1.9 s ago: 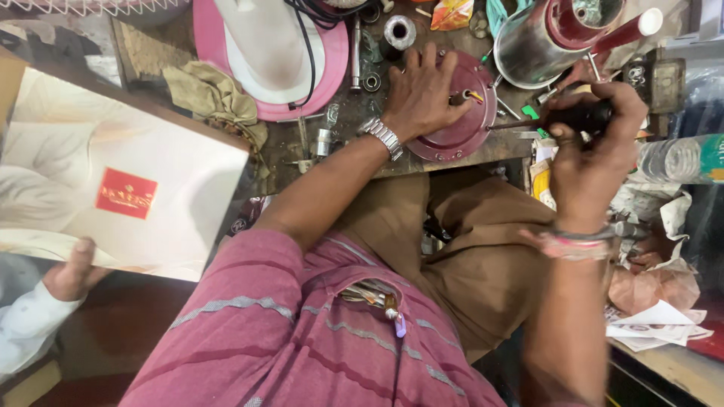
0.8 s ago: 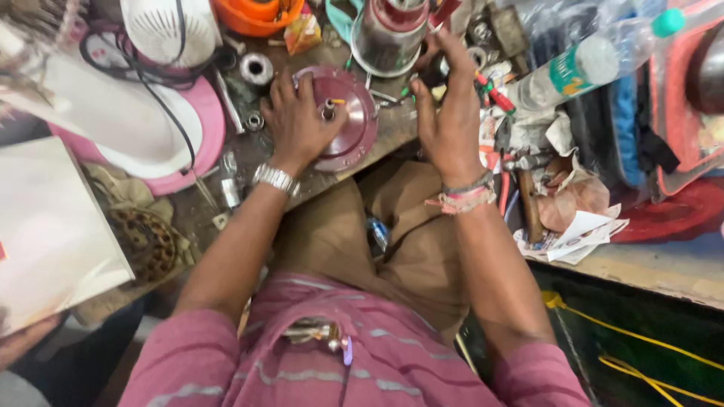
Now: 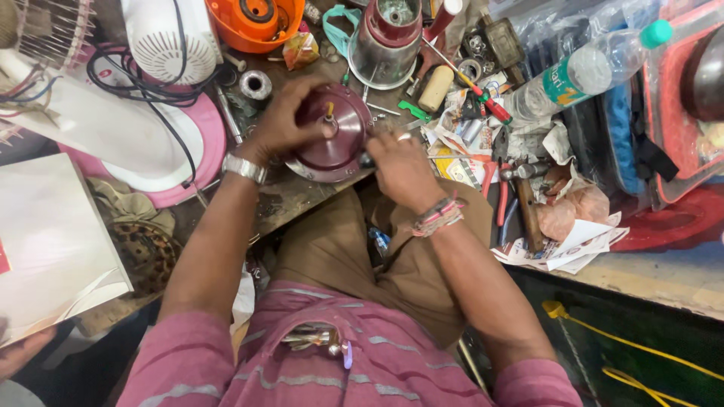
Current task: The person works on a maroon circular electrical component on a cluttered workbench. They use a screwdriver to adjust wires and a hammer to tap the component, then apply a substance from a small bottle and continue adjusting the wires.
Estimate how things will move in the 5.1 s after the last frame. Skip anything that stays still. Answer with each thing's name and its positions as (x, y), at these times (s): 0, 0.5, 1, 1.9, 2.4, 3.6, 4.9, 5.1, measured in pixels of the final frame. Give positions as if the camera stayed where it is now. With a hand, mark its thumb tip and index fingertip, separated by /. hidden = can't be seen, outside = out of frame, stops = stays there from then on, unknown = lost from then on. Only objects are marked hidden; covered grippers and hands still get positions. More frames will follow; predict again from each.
black-handled screwdriver: (366, 156) (426, 91) (410, 83) (401, 74) (401, 59) (412, 96) (400, 58) (398, 64)
left hand: (333, 133)/(331, 81) (348, 131)/(329, 86) (354, 132)/(330, 85) (352, 127)/(328, 81) stops
right hand: (382, 170)/(373, 146) (483, 54)/(447, 56) (446, 55)/(419, 58) (428, 2)/(415, 32) (416, 27)/(395, 47) (450, 50)/(433, 64) (416, 17)/(391, 31) outside/(413, 22)

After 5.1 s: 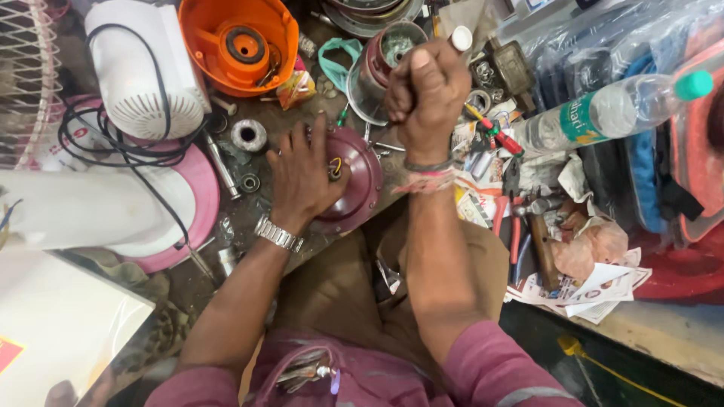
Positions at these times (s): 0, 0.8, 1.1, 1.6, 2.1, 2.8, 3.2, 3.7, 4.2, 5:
maroon circular fan motor housing: (334, 179) (332, 178) (332, 182) (325, 179) (329, 176) (328, 179) (329, 184) (327, 179) (331, 179) (326, 195)
black-handled screwdriver: (393, 119) (388, 207) (377, 148) (413, 246) (417, 228) (372, 236) (382, 218) (405, 233) (384, 235) (452, 227)
left hand: (346, 167)/(319, 113) (344, 166)/(323, 115) (343, 167)/(315, 114) (350, 178)/(312, 112) (347, 171)/(324, 124) (352, 173)/(332, 129) (347, 174)/(324, 110) (344, 172)/(327, 123) (347, 175)/(318, 111) (348, 189)/(316, 124)
right hand: (424, 52)/(407, 72) (404, 87)/(381, 97) (415, 65)/(402, 84) (441, 96)/(428, 108) (439, 104)/(417, 110) (382, 133)/(374, 143) (426, 112)/(406, 124) (440, 101)/(416, 113) (422, 100)/(405, 113) (461, 162)/(470, 159)

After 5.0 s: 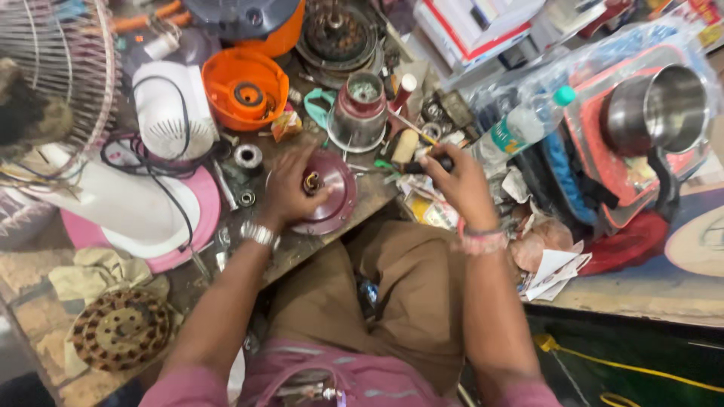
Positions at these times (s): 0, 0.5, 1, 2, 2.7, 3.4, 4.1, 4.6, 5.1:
maroon circular fan motor housing: (316, 191) (312, 192) (328, 203) (314, 192) (320, 183) (316, 180) (311, 181) stops
black-handled screwdriver: (409, 167) (348, 161) (341, 154) (324, 136) stops
small oil bottle with red nozzle: (405, 145) (405, 145) (405, 145) (405, 145) (409, 134) (385, 150) (348, 159) stops
left hand: (333, 186)/(307, 133) (338, 152)/(347, 163) (386, 166)/(378, 188) (344, 156)/(341, 174) (337, 219)/(293, 158) (304, 225)/(300, 161) (297, 227)/(290, 164) stops
right hand: (422, 159)/(430, 159) (379, 185)/(374, 161) (361, 158)/(353, 148) (408, 169)/(411, 168) (402, 145)/(428, 127) (379, 165)/(404, 127) (342, 173)/(359, 142) stops

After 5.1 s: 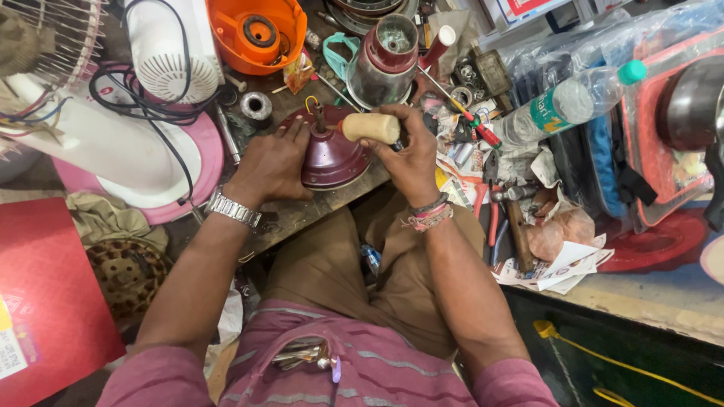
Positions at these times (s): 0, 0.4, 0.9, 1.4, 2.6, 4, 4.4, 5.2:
maroon circular fan motor housing: (322, 147) (324, 144) (326, 147) (326, 150) (324, 153) (339, 136) stops
small oil bottle with red nozzle: (369, 128) (368, 128) (384, 115) (468, 91) (422, 106) (430, 110) stops
left hand: (305, 196)/(303, 124) (307, 195)/(305, 123) (307, 194)/(306, 124) (316, 201)/(309, 135) (339, 195)/(300, 131) (320, 143)/(307, 108) (316, 141)/(313, 134) (329, 129)/(323, 123)
right hand: (362, 141)/(384, 109) (360, 142)/(381, 110) (377, 128)/(410, 93) (479, 101)/(482, 111) (424, 120)/(458, 88) (346, 140)/(348, 118) (335, 143)/(330, 125) (339, 133)/(340, 123)

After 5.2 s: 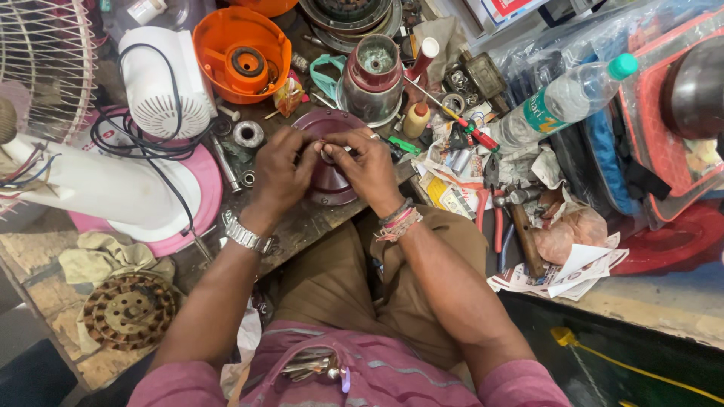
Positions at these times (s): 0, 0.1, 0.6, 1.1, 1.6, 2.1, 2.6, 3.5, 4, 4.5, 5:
maroon circular fan motor housing: (329, 156) (328, 158) (328, 157) (329, 157) (335, 155) (331, 151) (326, 150) (310, 158) (322, 155) (289, 187) (288, 192)
left hand: (317, 146)/(311, 140) (316, 144)/(307, 145) (306, 129)/(309, 154) (321, 139)/(316, 140) (328, 136)/(325, 133) (327, 146)/(324, 134) (320, 138)/(318, 131) (218, 183)/(213, 167) (322, 187)/(276, 137) (311, 213)/(260, 159) (314, 205)/(262, 162)
right hand: (328, 148)/(328, 138) (328, 149)/(327, 139) (328, 150)/(327, 138) (331, 148)/(330, 137) (338, 144)/(338, 140) (339, 139)/(337, 133) (337, 139)/(336, 138) (388, 123)/(391, 116) (369, 153)/(362, 133) (347, 187)/(336, 169) (317, 133)/(313, 124)

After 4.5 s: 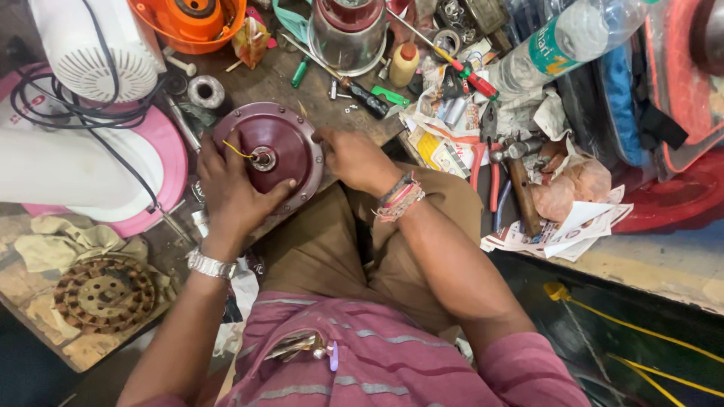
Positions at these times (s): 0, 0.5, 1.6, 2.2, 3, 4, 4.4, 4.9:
maroon circular fan motor housing: (267, 158) (267, 164) (298, 120) stops
small green-handled screwdriver: (300, 72) hidden (364, 116) (334, 143) (336, 141) (338, 121) (331, 113) (333, 117)
small cylindrical capacitor with wires: (200, 223) (200, 223) (207, 229) (210, 193) (289, 155) (301, 141) (295, 132) (299, 134)
left hand: (294, 185)/(231, 128) (297, 176)/(233, 130) (204, 238)/(200, 208) (207, 206)/(199, 163) (280, 150)/(280, 145) (287, 130)/(294, 138) (295, 123)/(289, 122) (309, 153)/(292, 108)
right hand: (332, 155)/(319, 135) (294, 94)/(289, 83) (355, 122)/(361, 106) (319, 146)/(320, 133) (312, 156)/(308, 142) (313, 133)/(317, 116) (313, 122)/(314, 98) (315, 125)/(315, 102)

